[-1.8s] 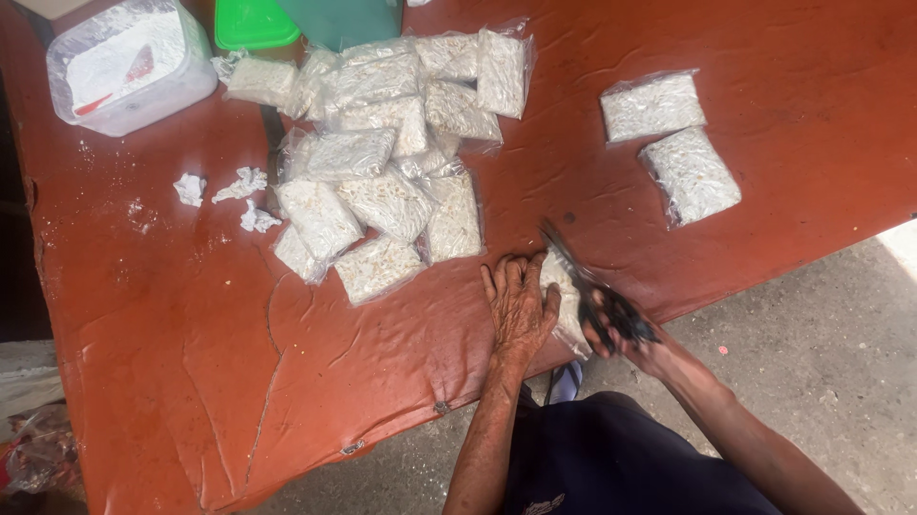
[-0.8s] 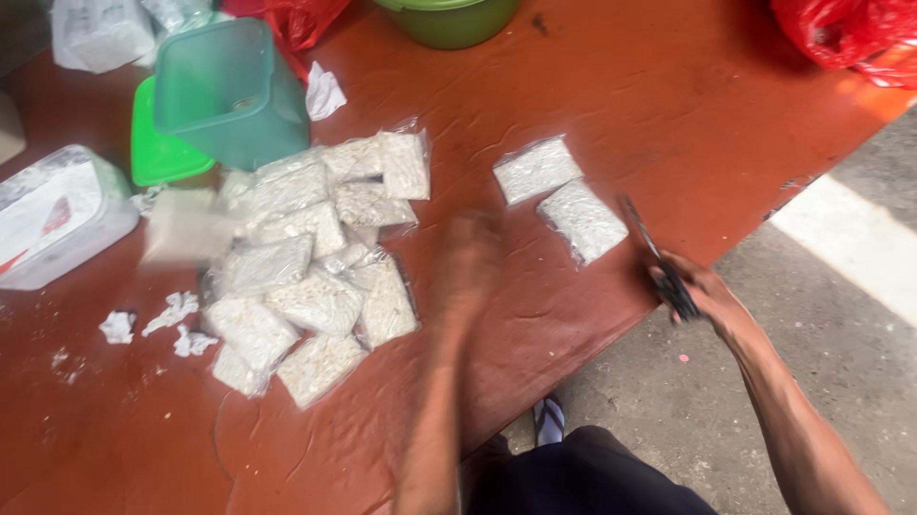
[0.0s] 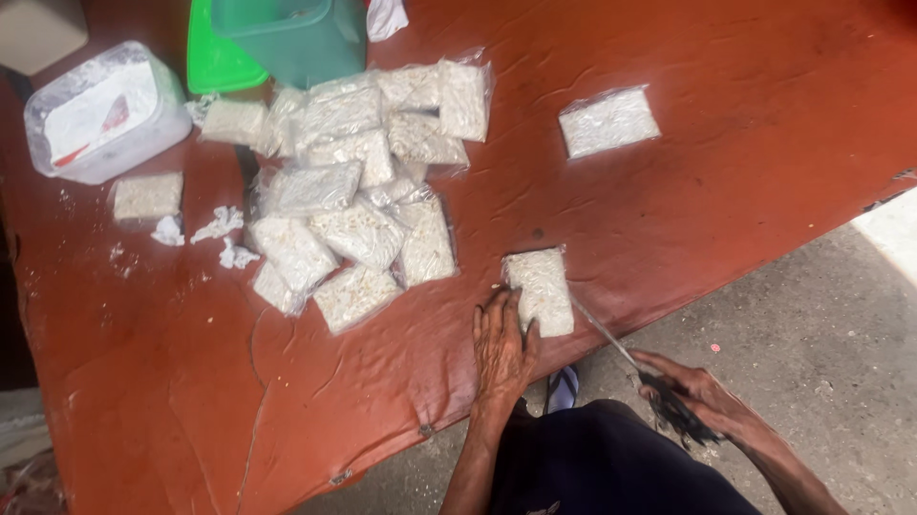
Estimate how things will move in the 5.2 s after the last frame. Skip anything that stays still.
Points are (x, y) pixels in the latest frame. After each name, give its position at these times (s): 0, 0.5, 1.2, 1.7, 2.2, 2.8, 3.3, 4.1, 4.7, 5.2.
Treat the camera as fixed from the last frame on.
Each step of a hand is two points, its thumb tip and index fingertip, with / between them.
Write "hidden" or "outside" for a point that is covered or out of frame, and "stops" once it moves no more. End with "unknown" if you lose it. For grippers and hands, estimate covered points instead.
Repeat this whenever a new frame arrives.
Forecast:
black-handled scissors: (640, 372) (613, 376) (618, 377) (620, 371) (607, 362) (597, 328) (581, 321) (572, 259) (495, 261) (498, 279)
plastic-wrapped tempeh block: (540, 292) (535, 293) (543, 294) (552, 311) (562, 315) (559, 305) (559, 308) (552, 295) (415, 170) (479, 172)
left hand: (535, 322)/(517, 288) (534, 321)/(510, 288) (523, 291)/(506, 260) (531, 310)/(508, 272) (545, 299)/(521, 269) (531, 285)/(518, 268) (527, 276)/(520, 271) (477, 277)/(490, 272) (156, 168)/(136, 162) (113, 220)/(77, 216)
right hand: (637, 390)/(629, 351) (611, 396)/(603, 354) (624, 387)/(608, 356) (628, 379)/(606, 355) (617, 368)/(598, 348) (616, 339)/(598, 350) (605, 328)/(588, 360) (603, 266)/(565, 282) (501, 268)/(488, 260) (502, 264)/(495, 253)

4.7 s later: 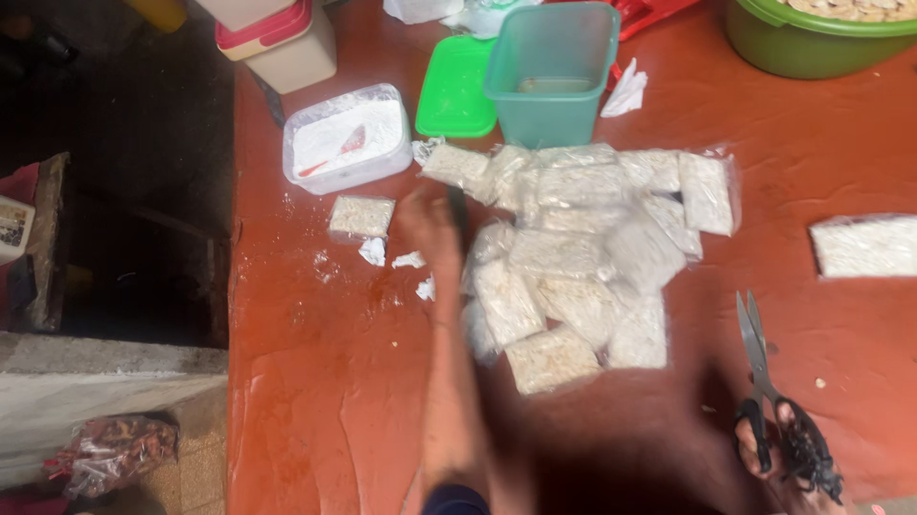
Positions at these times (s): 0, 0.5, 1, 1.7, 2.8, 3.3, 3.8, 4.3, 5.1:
black-handled scissors: (765, 392) (731, 399) (729, 392) outside outside outside outside (848, 449) outside
plastic-wrapped tempeh block: (361, 216) (361, 216) (369, 214) (737, 205) stops
plastic-wrapped tempeh block: (643, 253) (719, 275) stops
white tempeh block: (870, 246) (870, 246) (870, 246) (870, 246) (804, 432) (836, 441) (836, 441) (836, 434) (861, 450)
left hand: (440, 202)/(421, 191) (353, 226)/(328, 215) (365, 208)/(347, 197) (871, 224)/(871, 198) (796, 439)/(782, 413) (810, 451)/(794, 418) (809, 447)/(792, 410) (806, 444)/(790, 407) (836, 439)/(814, 390)
right hand: (782, 406)/(747, 385) (747, 389)/(723, 368) (764, 430)/(741, 386) outside outside outside outside (885, 480)/(829, 426) outside

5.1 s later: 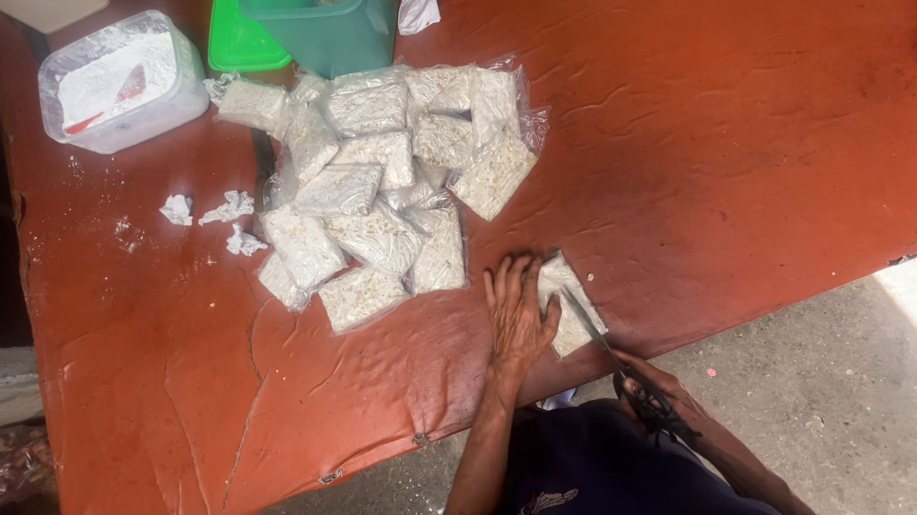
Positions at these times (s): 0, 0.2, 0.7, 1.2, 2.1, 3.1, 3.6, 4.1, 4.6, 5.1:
black-handled scissors: (620, 366) (605, 342) (595, 292) (646, 249) (624, 240) stops
white tempeh block: (567, 303) (577, 300) (568, 305) (564, 316) (487, 338) (453, 351) (447, 345) (461, 316) (451, 310) (459, 336)
clear plastic wrapper: hidden hidden hidden hidden (485, 339) (462, 349) (479, 344) (524, 277) (532, 247) (546, 250)
left hand: (552, 299)/(533, 261) (557, 293)/(539, 257) (553, 297)/(542, 264) (525, 275)/(524, 273) (448, 336)/(448, 320) (435, 357)/(425, 325) (417, 352)/(414, 334) (421, 332)/(420, 311) (404, 332)/(406, 312) (414, 326)/(417, 293)
right hand: (629, 376)/(613, 352) (621, 360)/(606, 340) (628, 306)/(599, 297) (650, 288)/(662, 252) (499, 329)/(487, 328) (458, 321)/(464, 326) (493, 303)/(496, 303) (565, 237)/(555, 248) (548, 266)/(544, 267) (579, 261)/(571, 231)

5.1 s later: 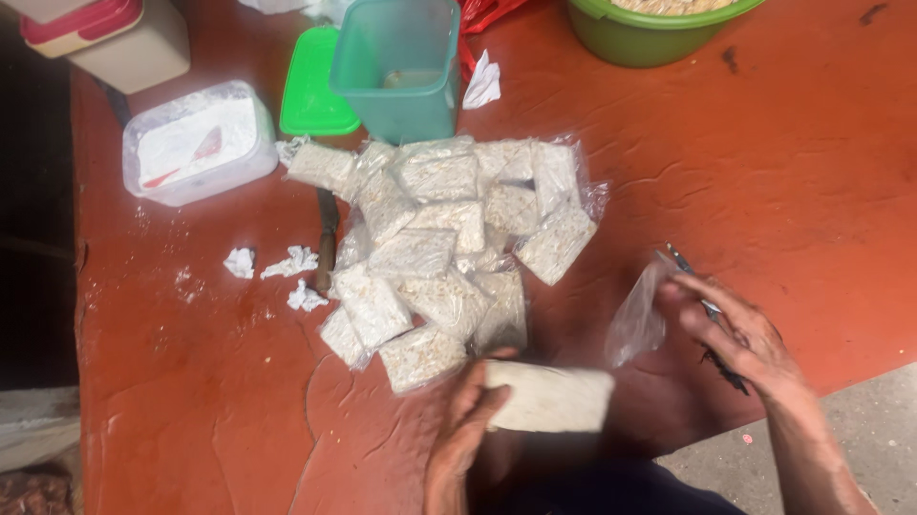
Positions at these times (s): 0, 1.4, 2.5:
plastic-wrapped tempeh block: (556, 176) (556, 176) (599, 312)
plastic-wrapped tempeh block: (556, 243) (573, 236) (585, 347)
white tempeh block: (547, 398) (664, 166) (664, 166)
clear plastic wrapper: (638, 315) (601, 298) hidden
left hand: (512, 386)/(511, 352) (547, 260)/(535, 226) (581, 338)/(579, 301)
right hand: (680, 328)/(664, 298) (592, 198)/(586, 205) (603, 363)/(589, 331)

